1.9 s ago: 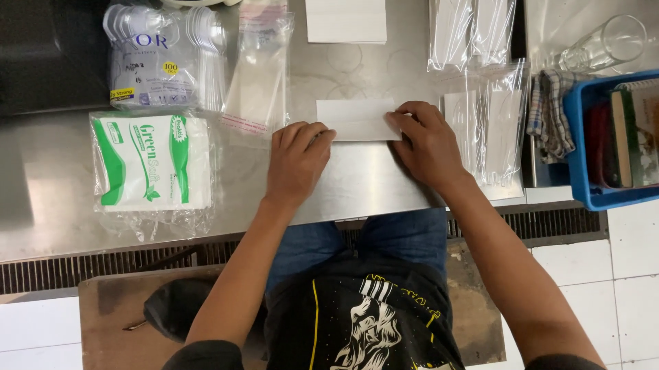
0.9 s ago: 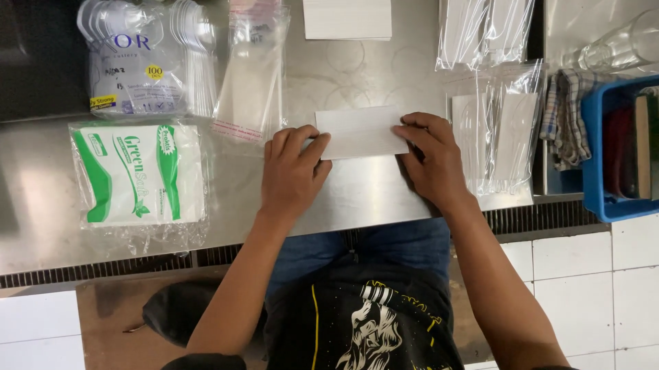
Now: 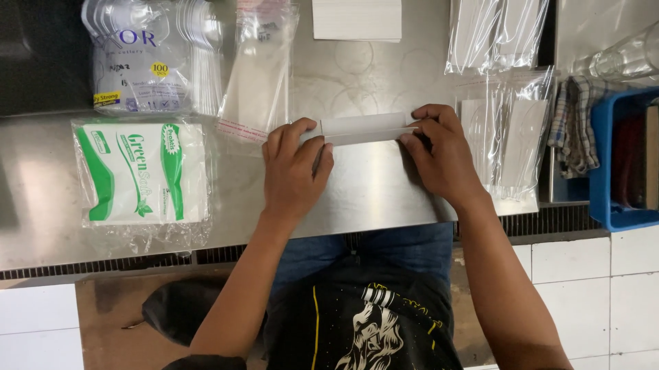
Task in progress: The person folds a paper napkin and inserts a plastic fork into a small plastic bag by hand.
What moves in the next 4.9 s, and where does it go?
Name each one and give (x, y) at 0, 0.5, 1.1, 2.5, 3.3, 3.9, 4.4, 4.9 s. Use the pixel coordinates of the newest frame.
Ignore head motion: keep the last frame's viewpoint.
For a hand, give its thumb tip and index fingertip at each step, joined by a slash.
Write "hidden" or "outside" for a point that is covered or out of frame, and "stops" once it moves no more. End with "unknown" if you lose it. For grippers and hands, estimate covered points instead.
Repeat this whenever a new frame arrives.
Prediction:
left hand: (328, 145)/(324, 144) (325, 138)/(316, 141) (328, 139)/(319, 121) (334, 143)/(356, 138) (346, 153)/(383, 139) (339, 164)/(375, 137) (337, 171)/(338, 131) (364, 175)/(347, 128)
right hand: (406, 133)/(412, 135) (401, 124)/(413, 136) (400, 122)/(415, 135) (392, 158)/(394, 140) (408, 162)/(401, 135) (412, 161)/(404, 134) (404, 162)/(399, 136) (334, 174)/(344, 127)

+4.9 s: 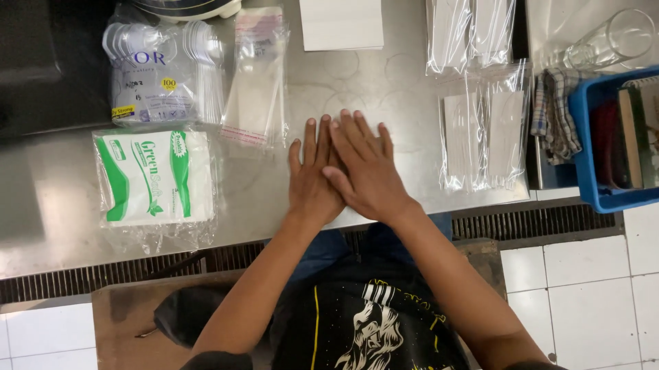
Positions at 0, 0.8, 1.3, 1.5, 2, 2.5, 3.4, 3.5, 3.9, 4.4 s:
small clear plastic bag: hidden hidden hidden hidden (260, 84) (259, 82) (257, 82) (253, 81) (247, 69) (322, 139)
left hand: (356, 169)/(338, 127) (359, 168)/(318, 129) (258, 103)/(230, 83) (256, 101)/(230, 98) (238, 100)/(231, 110) (234, 100)/(227, 108) (235, 98)/(232, 108) (233, 94)/(230, 104) (234, 91)/(242, 95) (320, 131)/(318, 131)
right hand: (327, 168)/(334, 124) (355, 143)/(382, 99) (363, 142)/(385, 102) (364, 141)/(384, 105) (367, 139)/(382, 105) (369, 139)/(383, 105) (369, 138)/(382, 105) (369, 138)/(382, 105) (369, 138)/(382, 105) (375, 145)/(373, 125)

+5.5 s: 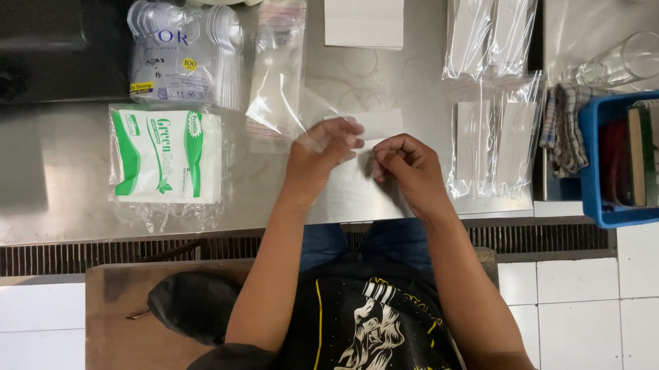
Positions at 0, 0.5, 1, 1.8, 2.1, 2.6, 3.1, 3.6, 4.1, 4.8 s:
white paper napkin: (364, 125) (364, 125) (364, 125) (364, 125) (361, 127) (366, 106) (373, 124) (373, 124) (397, 132) (413, 134)
small clear plastic bag: (324, 125) (348, 149) (349, 144) (308, 138) (305, 137) (306, 137) (307, 133) stops
left hand: (348, 134)/(343, 115) (366, 138)/(365, 138) (326, 127)/(335, 125) (303, 128)/(308, 132) (298, 129)/(302, 131) (296, 130)/(301, 132) (297, 129)/(301, 131) (296, 130)/(302, 132) (295, 129)/(301, 130) (305, 125)/(308, 128)
right hand: (380, 154)/(375, 152) (372, 157)/(376, 148) (375, 149)/(376, 147) (398, 128)/(396, 119) (383, 138)/(382, 127) (384, 128)/(384, 128) (428, 86)/(394, 105) (400, 136)/(384, 130) (407, 145)/(401, 134) (424, 142)/(431, 143)

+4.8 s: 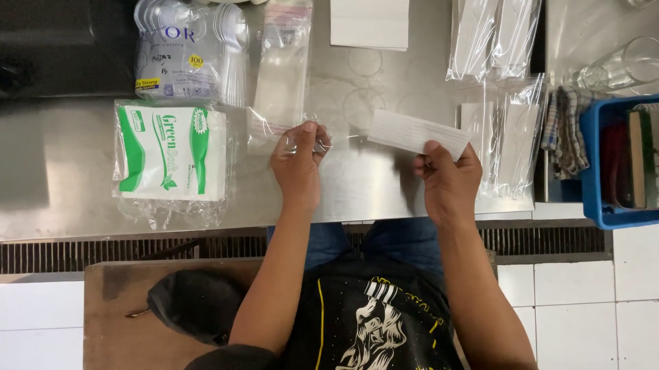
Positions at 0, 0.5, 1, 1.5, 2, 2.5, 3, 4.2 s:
white paper napkin: (417, 135) (425, 121) (397, 115) (376, 114) (361, 113) (350, 113) (350, 114) (393, 141)
small clear plastic bag: (315, 132) (315, 117) (357, 117) (358, 116) (359, 116) (357, 117) (357, 119) (393, 141)
left hand: (310, 124)/(313, 128) (311, 107)/(317, 110) (339, 104)/(343, 104) (339, 105)/(345, 104) (339, 106)/(341, 102) (341, 111)/(339, 100) (341, 112)/(337, 99) (380, 143)/(384, 119)
right hand: (428, 143)/(435, 144) (433, 131)/(442, 131) (402, 123)/(411, 120) (412, 124)/(414, 126) (402, 124)/(402, 122) (408, 125)/(398, 118) (397, 124)/(400, 109) (414, 112)/(424, 98)

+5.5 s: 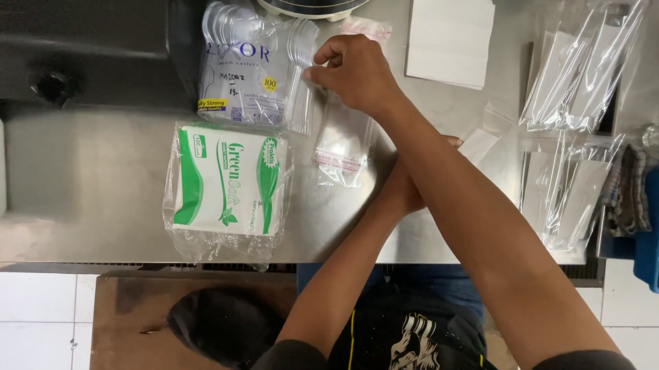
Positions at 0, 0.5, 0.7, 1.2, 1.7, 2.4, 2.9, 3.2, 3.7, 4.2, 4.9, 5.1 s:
white paper napkin: (474, 151) (472, 152) (472, 151) (469, 156) (457, 174) stops
small clear plastic bag: (480, 142) (478, 142) (478, 142) (475, 146) (463, 163) stops
clear plastic utensil: (303, 77) (301, 76) (302, 74) (340, 69) (560, 73) (544, 82) (536, 90) (525, 101) (495, 133) (483, 130) (478, 160) (471, 160)
left hand: (416, 163)/(396, 167) (374, 178)/(358, 179) (417, 171)/(400, 171) (425, 174)/(413, 170) (458, 165)/(454, 152) (459, 162)/(455, 151) (460, 161)/(454, 149) stops
right hand: (305, 74)/(319, 72) (312, 73)/(318, 80) (316, 71)/(320, 81) (348, 41)/(363, 56) (597, 4)/(596, 16) (584, 58)/(569, 44) (583, 81)/(550, 54) (565, 105)/(527, 79) (537, 128)/(501, 110) (516, 87)/(510, 73) (511, 119)/(505, 122) (497, 128)/(502, 123)

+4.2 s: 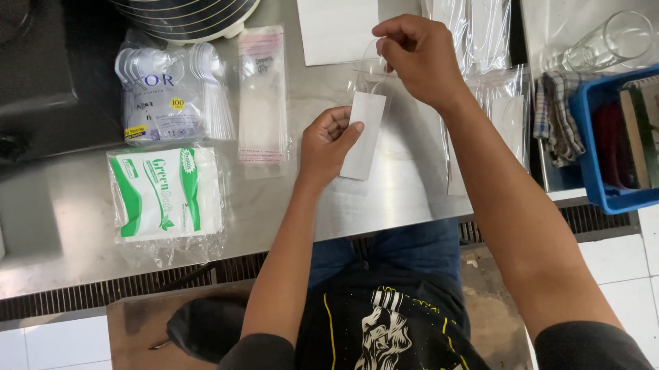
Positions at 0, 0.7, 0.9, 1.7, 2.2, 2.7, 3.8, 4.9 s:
white paper napkin: (362, 136) (364, 133) (363, 134) (360, 144) (366, 137) (362, 136) (364, 139) (373, 147)
small clear plastic bag: (364, 125) (365, 125) (364, 125) (362, 129) (367, 123) (364, 123) (366, 130) (371, 137)
clear plastic utensil: (372, 90) (369, 118) (367, 121) (362, 130) (367, 125) (363, 127) (364, 134) (370, 140)
left hand: (360, 124)/(358, 112) (359, 122)/(357, 110) (359, 122)/(358, 111) (351, 118)/(354, 110) (362, 125)/(359, 130) (356, 121)/(360, 117) (360, 124)/(360, 117) (362, 113)/(344, 101)
right hand: (383, 44)/(376, 33) (383, 74)/(381, 77) (379, 85)/(383, 79) (381, 83)/(385, 96) (381, 73)/(385, 85) (388, 66)/(381, 73) (382, 85)/(382, 97) (383, 112)/(377, 119)

